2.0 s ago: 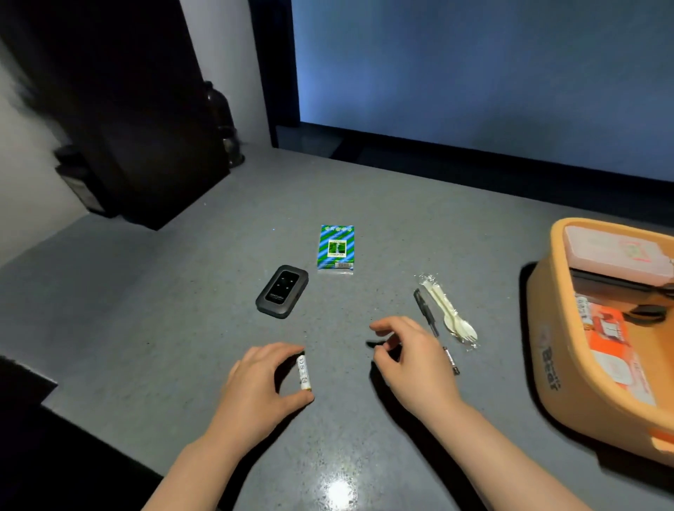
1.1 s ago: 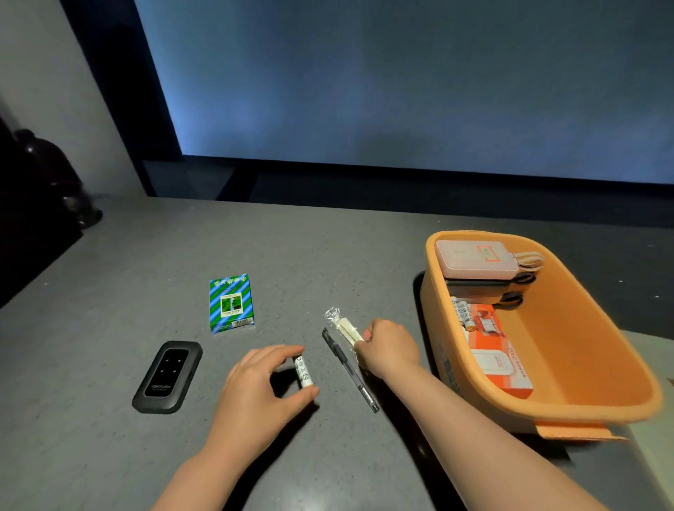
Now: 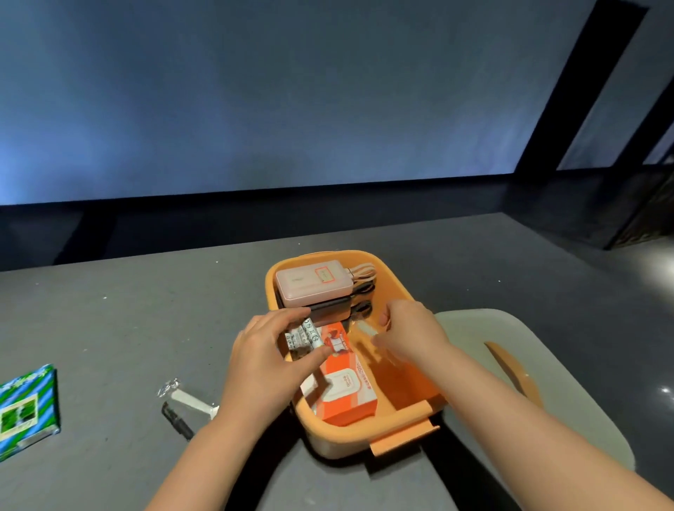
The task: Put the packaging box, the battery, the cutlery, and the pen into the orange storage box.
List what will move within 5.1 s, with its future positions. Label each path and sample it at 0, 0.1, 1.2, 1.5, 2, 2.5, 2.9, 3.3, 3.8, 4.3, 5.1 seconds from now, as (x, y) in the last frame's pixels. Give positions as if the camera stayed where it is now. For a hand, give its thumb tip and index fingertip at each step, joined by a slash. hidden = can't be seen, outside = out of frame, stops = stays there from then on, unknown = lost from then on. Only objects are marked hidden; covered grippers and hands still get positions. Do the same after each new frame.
small white battery: (313, 333) (310, 329) (331, 332) (324, 338) stops
wrapped white plastic cutlery: (198, 405) (198, 405) (198, 405) (198, 405) (198, 405) (198, 405) (211, 398) (264, 355) (353, 341) (357, 349) (363, 361)
black pen: (181, 426) (181, 426) (181, 426) (181, 426) (181, 426) (181, 426) (194, 450) (188, 417) (272, 350) (341, 329) (375, 369)
left hand: (330, 352)/(314, 310) (333, 347)/(312, 307) (301, 339)/(296, 324) (287, 351)/(286, 336) (257, 372)/(256, 356) (172, 471)/(158, 441) (202, 420)/(170, 437) (182, 434)/(174, 441) (275, 342)/(272, 341) (345, 314)/(340, 312) (281, 381)/(277, 359)
right hand: (372, 336)/(380, 324) (372, 332)/(376, 325) (332, 333)/(335, 329) (323, 336)/(327, 338) (328, 324)/(326, 318) (204, 416)/(203, 398) (220, 408)/(229, 397) (270, 377)/(278, 374) (362, 350)/(364, 346) (343, 307)/(339, 309) (364, 348)/(371, 349)

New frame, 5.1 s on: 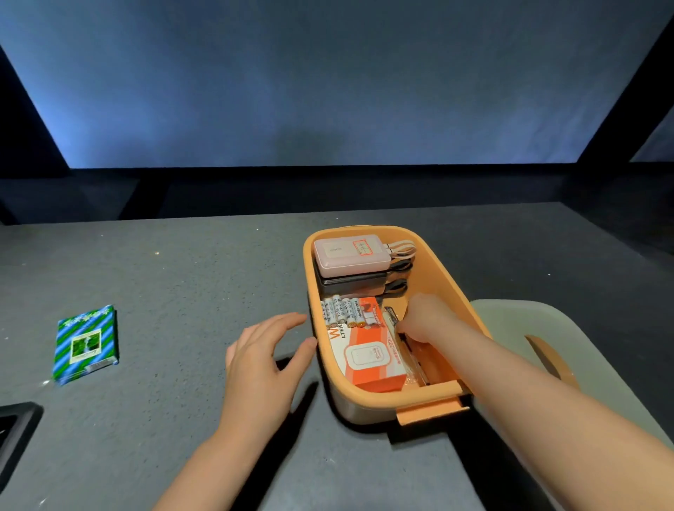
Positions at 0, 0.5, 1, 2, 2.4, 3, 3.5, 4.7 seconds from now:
black pen: (406, 346) (371, 345) hidden hidden hidden hidden hidden hidden
green and blue striped pack: (85, 343) (85, 343) (68, 346) (384, 304) (405, 313) (416, 317) (448, 326) (448, 326)
black and grey pocket WiFi device: (11, 437) (11, 437) (21, 439) (279, 318) (334, 305) (356, 305) (393, 301) (410, 315)
left hand: (315, 341)/(312, 321) (101, 421)/(92, 401) (16, 455)/outside (296, 339)/(272, 285) (363, 323)/(336, 270) (385, 322)/(359, 268) (387, 318)/(383, 286) (374, 323)/(377, 312)
right hand: (397, 324)/(404, 326) (188, 370)/(168, 367) (64, 373)/(103, 334) (372, 330)/(404, 278) (391, 328)/(408, 298) (399, 283)/(389, 287) (408, 290)/(406, 278) (400, 311)/(408, 282)

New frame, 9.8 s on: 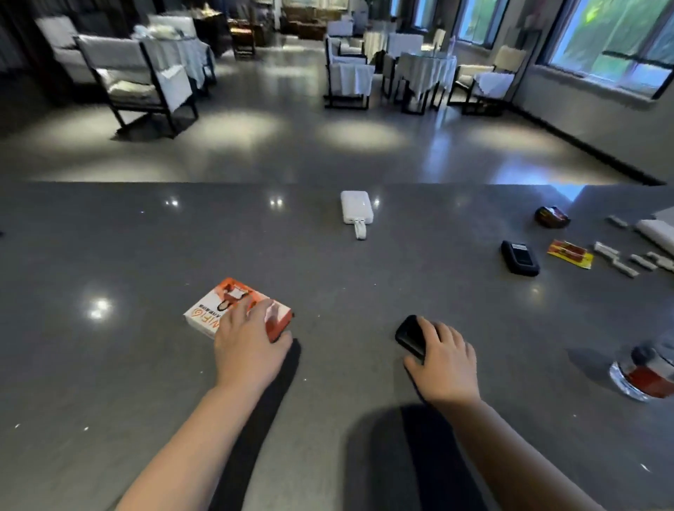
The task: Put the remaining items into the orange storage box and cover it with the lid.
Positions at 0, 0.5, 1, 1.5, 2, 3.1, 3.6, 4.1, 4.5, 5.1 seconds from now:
orange and white WiFi packaging box: (238, 312) (250, 320) (184, 341) outside hidden hidden hidden hidden hidden hidden
black and grey pocket WiFi device: (418, 337) (361, 286) (278, 302) outside outside hidden hidden hidden hidden hidden
left hand: (287, 329)/(271, 301) (290, 313)/(233, 270) (219, 356)/(138, 340) outside unknown
right hand: (405, 348)/(422, 311) (357, 299)/(363, 264) (269, 318)/(266, 280) outside unknown

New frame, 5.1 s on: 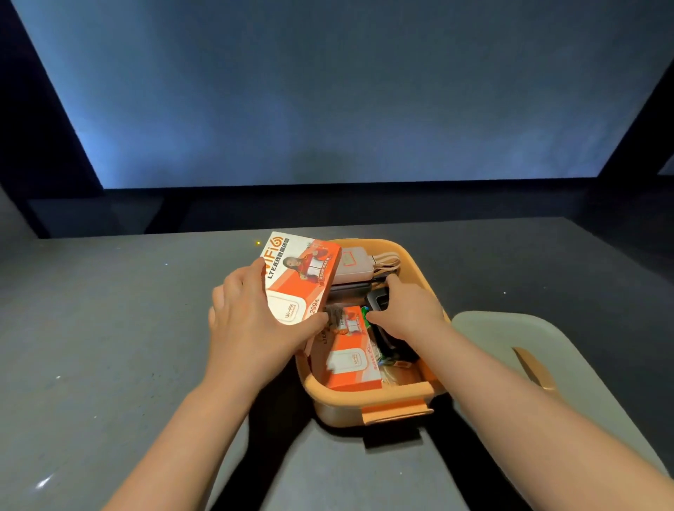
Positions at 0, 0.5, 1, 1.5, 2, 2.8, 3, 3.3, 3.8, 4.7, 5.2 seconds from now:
orange and white WiFi packaging box: (297, 282) (362, 284) (363, 353) (374, 356) (360, 344) hidden hidden hidden hidden hidden hidden
pale green lid with orange handle: (539, 374) (539, 374) (539, 374) (539, 374) (544, 398) (397, 300) (372, 303) (371, 307) (368, 306) (266, 333) (254, 333)
orange storage box: (369, 329) (369, 329) (369, 329) (369, 329) (369, 329) (369, 329) (369, 329) (369, 329) (367, 337) (274, 369) (256, 370)
left hand: (328, 312)/(272, 255) (368, 335)/(353, 250) (349, 357)/(349, 315) (356, 329)/(362, 320) (434, 360)/(433, 342) (306, 264)/(304, 241) (318, 270)/(314, 246) (342, 257)/(336, 245) (358, 253)/(342, 231) (181, 358)/(141, 345) (331, 353)/(331, 324)
right hand: (367, 308)/(385, 279) (427, 229)/(406, 243) (381, 335)/(389, 311) (411, 317)/(416, 295) (532, 384)/(547, 370) (386, 270)/(398, 254) (363, 281)/(376, 269) (354, 290)/(376, 265) (399, 373)/(472, 358) (357, 300)/(346, 275) (396, 366)/(398, 327)

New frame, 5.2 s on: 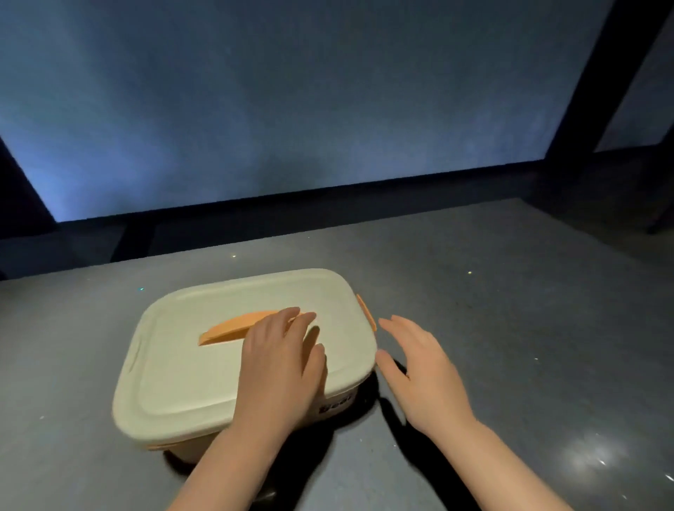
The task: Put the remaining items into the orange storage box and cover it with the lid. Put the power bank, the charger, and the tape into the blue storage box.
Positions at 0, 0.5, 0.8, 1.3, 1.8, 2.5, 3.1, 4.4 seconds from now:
left hand: (318, 344)/(315, 319) outside unknown
right hand: (379, 348)/(377, 313) outside unknown

